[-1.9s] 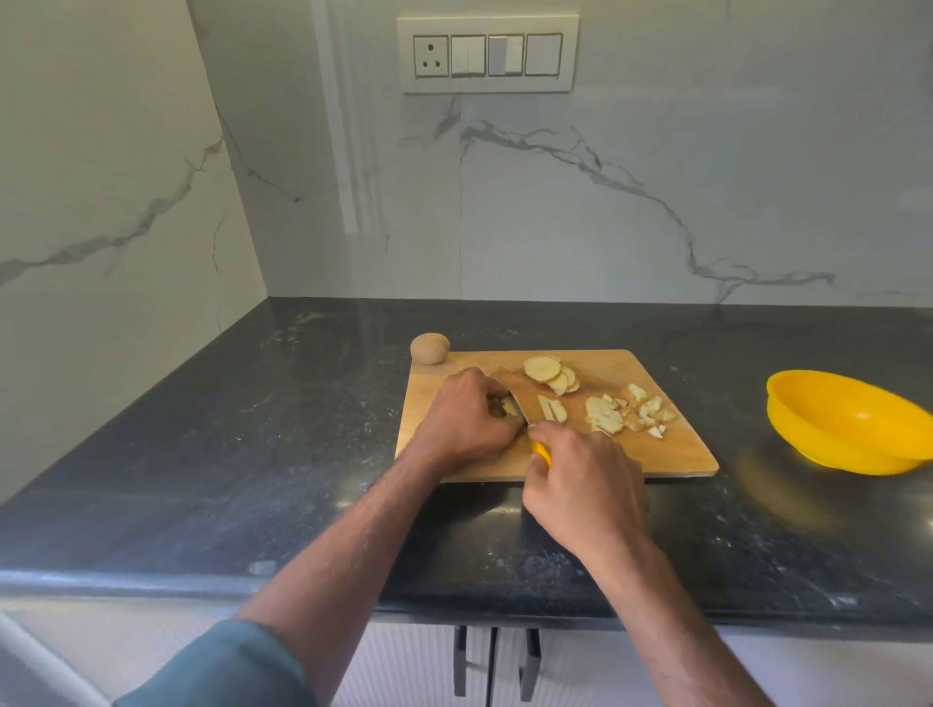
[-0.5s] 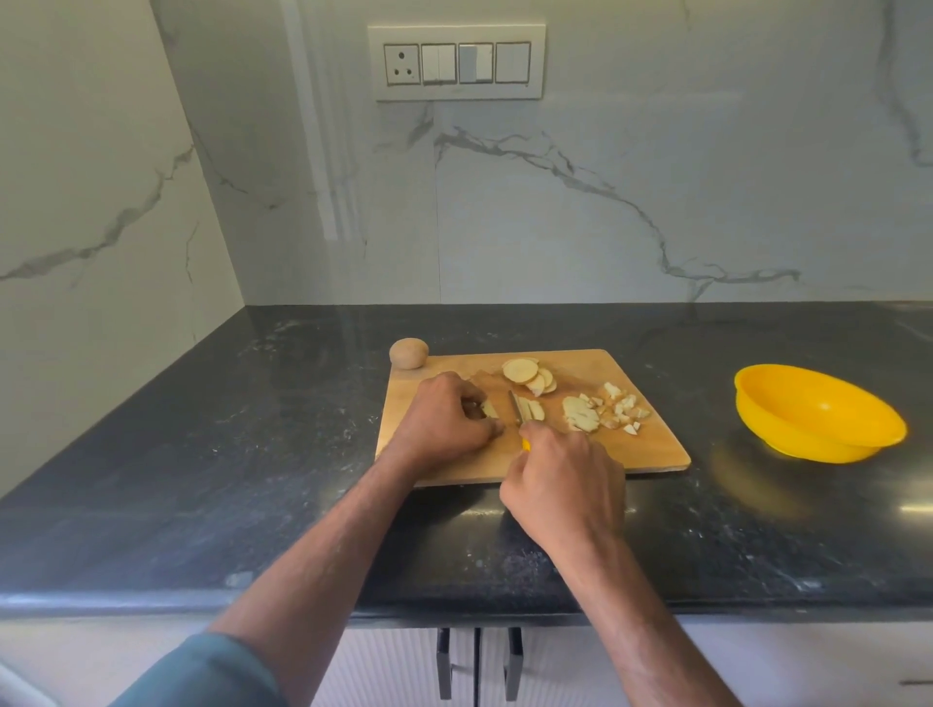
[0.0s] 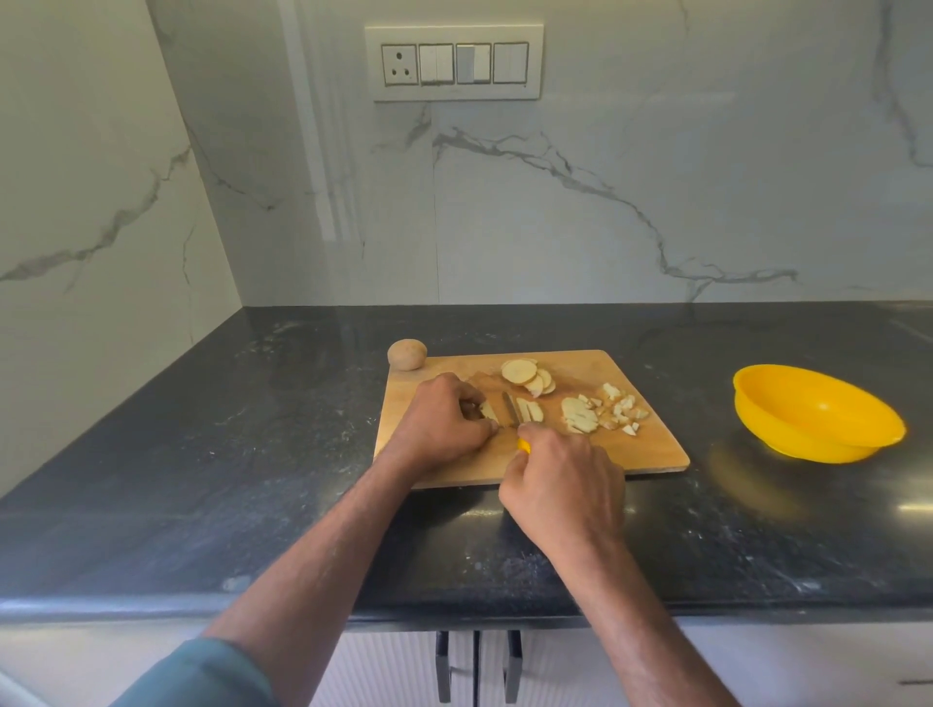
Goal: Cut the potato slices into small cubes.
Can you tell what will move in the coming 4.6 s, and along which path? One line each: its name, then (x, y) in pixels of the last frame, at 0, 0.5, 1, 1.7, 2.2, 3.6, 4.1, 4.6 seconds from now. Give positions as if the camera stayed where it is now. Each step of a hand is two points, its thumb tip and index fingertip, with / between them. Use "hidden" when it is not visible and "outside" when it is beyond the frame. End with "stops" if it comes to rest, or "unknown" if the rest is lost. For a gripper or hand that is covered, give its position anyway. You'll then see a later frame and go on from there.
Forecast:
small knife with yellow handle: (519, 430) (515, 437) (505, 429) (501, 431) (496, 425) (499, 434) (538, 431) (539, 403)
potato slice cut into strips: (488, 411) (489, 412) (486, 410) (485, 417) (484, 417) (524, 410) (547, 408) hidden
left hand: (494, 415)/(482, 407) (494, 417)/(472, 424) (496, 421)/(477, 410) (485, 414)/(479, 403) (482, 416)/(483, 413) (450, 383)/(459, 371) (469, 393)/(467, 374) (486, 399)/(481, 385)
right hand: (521, 443)/(517, 424) (508, 447)/(516, 444) (504, 443)/(503, 404) (504, 444)/(495, 413) (494, 432)/(490, 410) (504, 452)/(493, 418) (543, 451)/(539, 422) (540, 414)/(534, 382)

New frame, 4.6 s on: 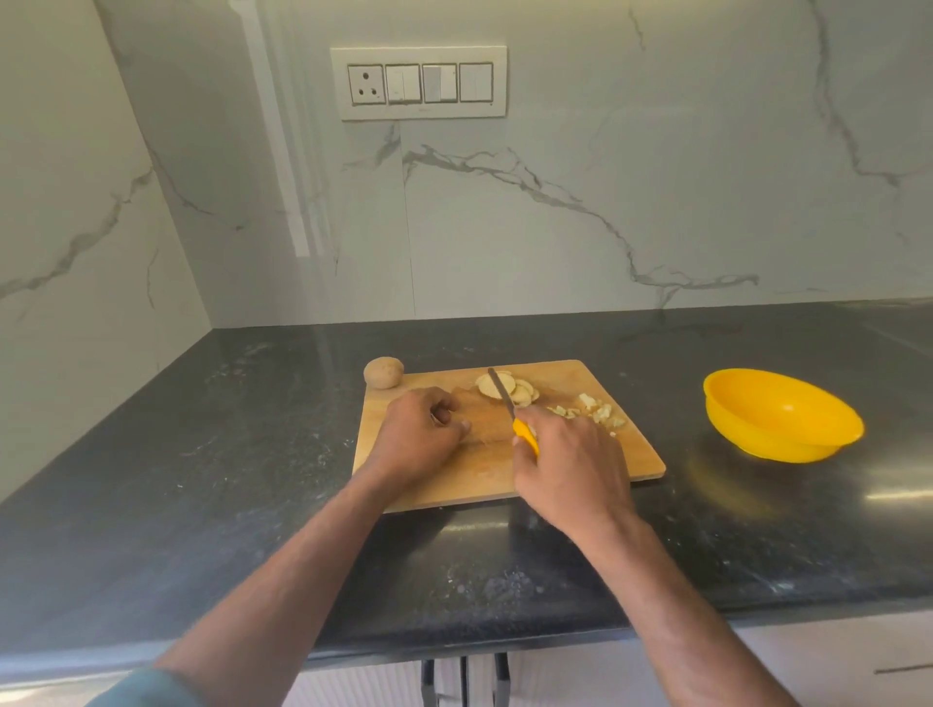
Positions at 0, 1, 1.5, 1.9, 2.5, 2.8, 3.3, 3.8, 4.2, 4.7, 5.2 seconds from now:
small knife with yellow handle: (516, 418) (540, 420) (512, 435) (504, 439) (494, 443) (498, 438) (502, 439) (512, 443) (506, 428) (494, 439) (484, 442)
round potato slice stack: (494, 385) (478, 390) (461, 420) (460, 427) (456, 423) (453, 422) (449, 417) (447, 420) (449, 421) stops
left hand: (464, 415)/(458, 401) (473, 403)/(478, 396) (478, 435)/(456, 410) (469, 435)/(474, 406) (461, 432)/(466, 396) (459, 432)/(465, 396) (457, 423)/(485, 388) (460, 421)/(451, 413) (462, 425)/(451, 413) (474, 439)/(461, 416) (465, 431)/(464, 397)
right hand: (518, 429)/(511, 397) (537, 432)/(536, 405) (511, 451)/(507, 418) (504, 455)/(497, 416) (496, 447)/(494, 435) (494, 440)/(492, 421) (498, 458)/(499, 420) (511, 460)/(503, 423) (504, 440)/(498, 414) (490, 452)/(487, 408) (479, 458)/(476, 415)

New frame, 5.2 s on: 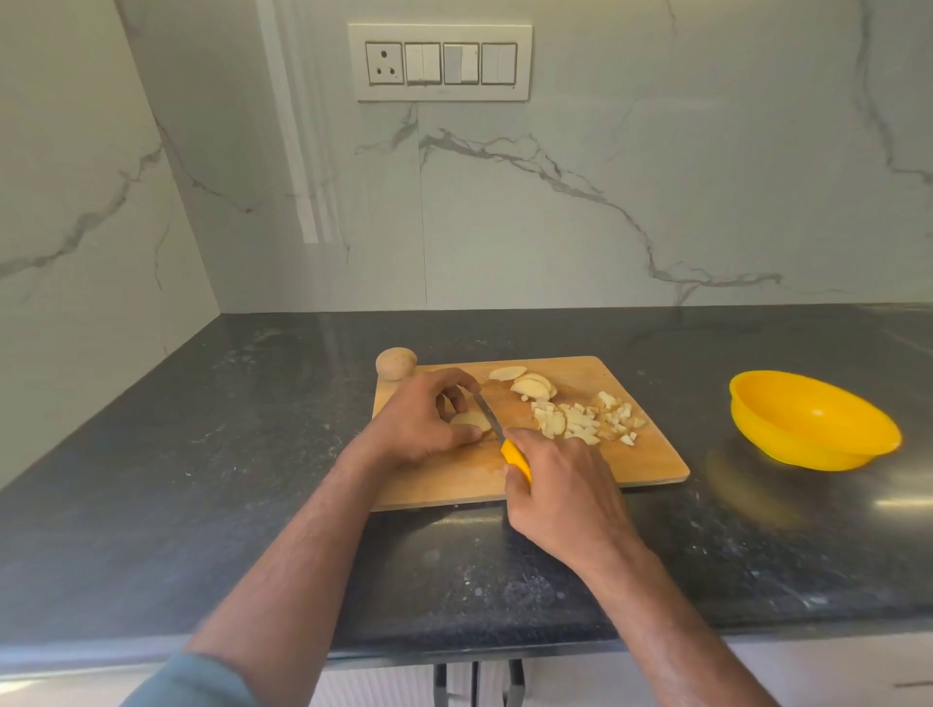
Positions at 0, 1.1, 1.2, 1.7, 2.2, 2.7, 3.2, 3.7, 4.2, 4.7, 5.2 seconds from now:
small knife with yellow handle: (503, 439) (500, 440) (500, 442) (524, 470) (520, 432) (500, 441) (495, 438) (510, 462) (513, 439) (490, 444) (487, 442)
left hand: (481, 427)/(480, 392) (481, 428)/(495, 413) (482, 428)/(496, 415) (484, 428)/(496, 415) (483, 430)/(478, 377) (483, 427)/(476, 382) (480, 427)/(485, 395) (481, 430)/(489, 415) (482, 430)/(471, 385) (479, 429)/(472, 393) (478, 430)/(475, 404)
right hand: (497, 456)/(495, 411) (500, 450)/(489, 413) (502, 450)/(490, 415) (527, 488)/(510, 448) (527, 447)/(516, 410) (502, 454)/(491, 414) (495, 446)/(484, 417) (514, 479)/(499, 440) (521, 456)/(509, 423) (494, 456)/(480, 421) (491, 449)/(477, 419)

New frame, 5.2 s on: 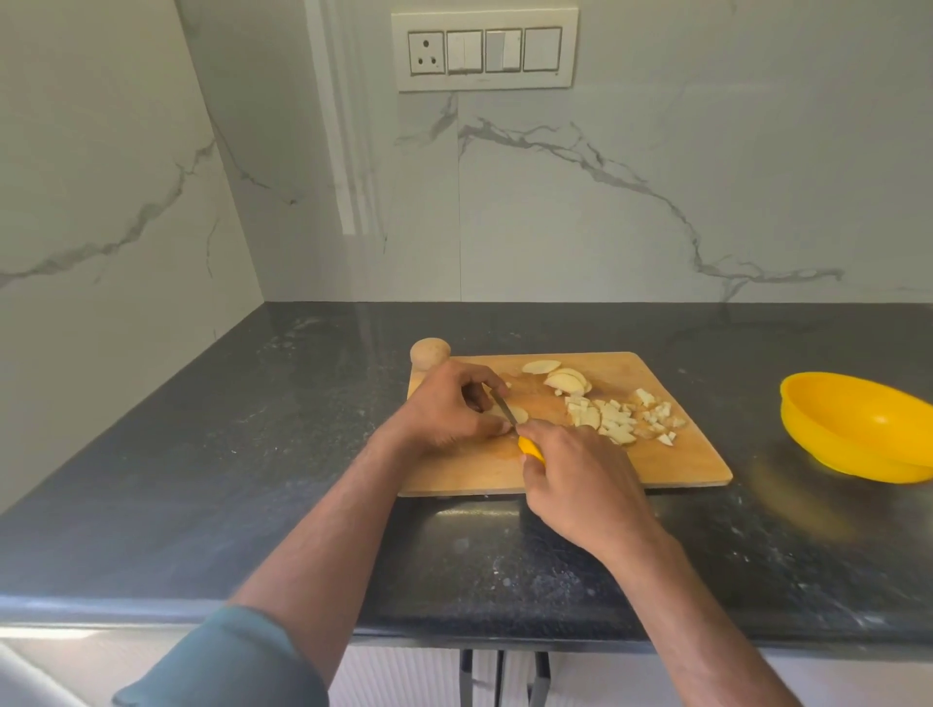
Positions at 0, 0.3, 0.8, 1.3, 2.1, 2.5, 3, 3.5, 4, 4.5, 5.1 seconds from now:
small knife with yellow handle: (519, 434) (541, 461) (540, 423) (521, 443) (517, 438) (544, 467) (535, 424) (524, 434) (527, 436) (517, 440) (513, 437)
left hand: (510, 422)/(508, 396) (511, 422)/(514, 406) (503, 420)/(496, 384) (504, 421)/(498, 387) (500, 420)/(512, 409) (503, 420)/(511, 411) (500, 423)/(501, 384) (503, 423)/(495, 385) (500, 423)/(497, 391) (499, 424)/(493, 418) (496, 422)/(497, 418)
right hand: (523, 441)/(509, 411) (544, 476)/(531, 439) (543, 441)/(537, 409) (525, 458)/(514, 422) (523, 446)/(509, 415) (547, 478)/(533, 447) (537, 438)/(532, 407) (521, 449)/(515, 412) (524, 450)/(520, 411) (515, 456)/(509, 415) (512, 445)/(504, 417)

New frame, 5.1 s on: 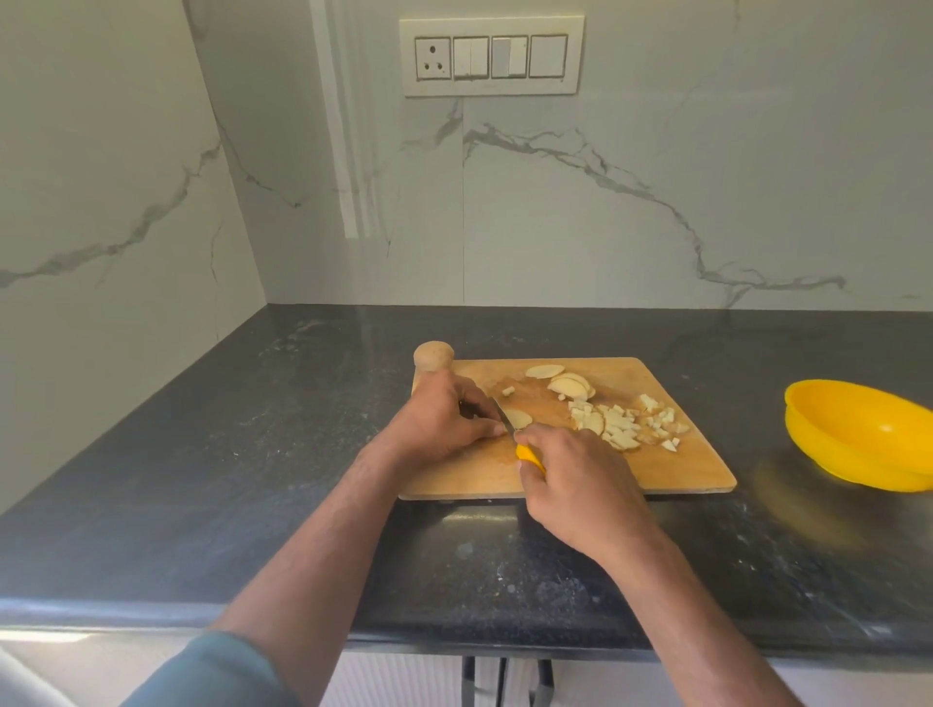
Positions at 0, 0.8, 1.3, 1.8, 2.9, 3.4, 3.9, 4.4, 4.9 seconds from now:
small knife with yellow handle: (518, 442) (568, 453) (517, 447) (515, 449) (567, 459) (579, 433) (575, 436) (571, 442) (568, 443)
left hand: (500, 426)/(501, 422) (499, 424)/(503, 401) (494, 426)/(487, 407) (491, 427)/(491, 410) (493, 424)/(495, 402) (532, 421)/(530, 399) (533, 424)/(534, 418) (498, 432)/(505, 402) (491, 433)/(503, 401)
right hand: (517, 449)/(508, 422) (574, 473)/(563, 444) (518, 459)/(510, 428) (514, 459)/(509, 429) (580, 469)/(569, 450) (581, 445)/(578, 427) (575, 448)/(576, 429) (570, 452)/(570, 428) (565, 454)/(565, 427)

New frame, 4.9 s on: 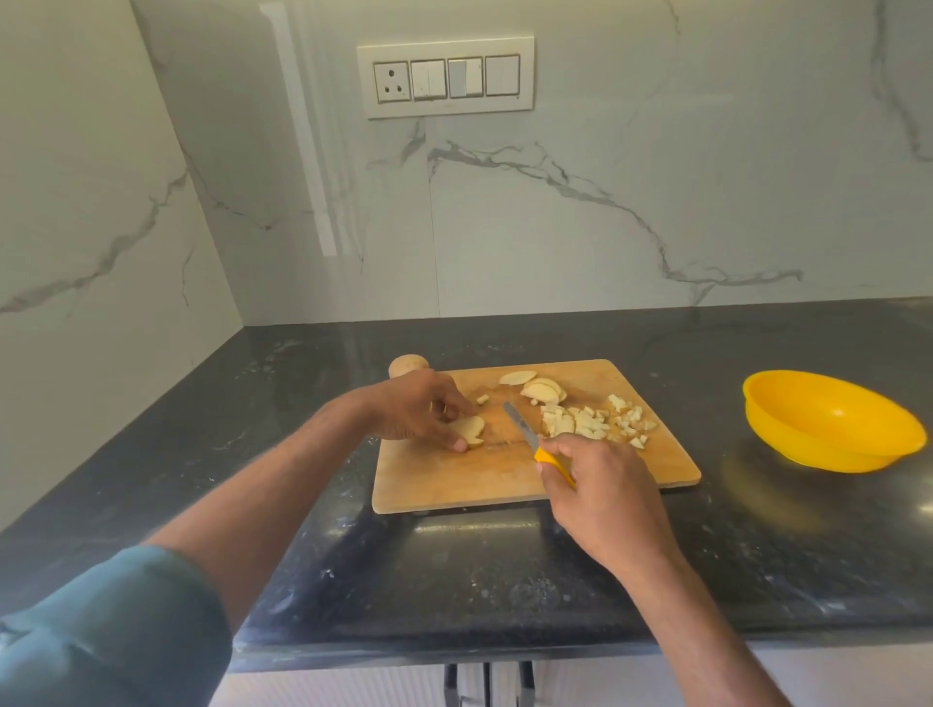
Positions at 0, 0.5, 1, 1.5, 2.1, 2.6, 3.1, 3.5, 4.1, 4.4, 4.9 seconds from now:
small knife with yellow handle: (538, 448) (533, 451) (511, 456) (516, 452) (503, 445) (495, 444) (518, 459) (507, 457) (488, 450) (498, 464) (500, 458)
left hand: (466, 442)/(478, 410) (446, 437)/(463, 413) (466, 437)/(464, 419) (459, 432)/(455, 412) (487, 438)/(462, 429) (487, 437)/(466, 433) (492, 440)/(471, 438) (481, 436)/(466, 421) (477, 432)/(466, 419) (475, 437)/(461, 436) (469, 439)/(460, 432)
right hand: (535, 459)/(535, 432) (532, 461)/(530, 435) (512, 466)/(507, 452) (517, 453)/(508, 429) (496, 451)/(499, 429) (493, 452)/(491, 435) (524, 472)/(516, 455) (504, 469)/(501, 445) (488, 456)/(487, 447) (508, 480)/(500, 475) (501, 468)/(499, 455)

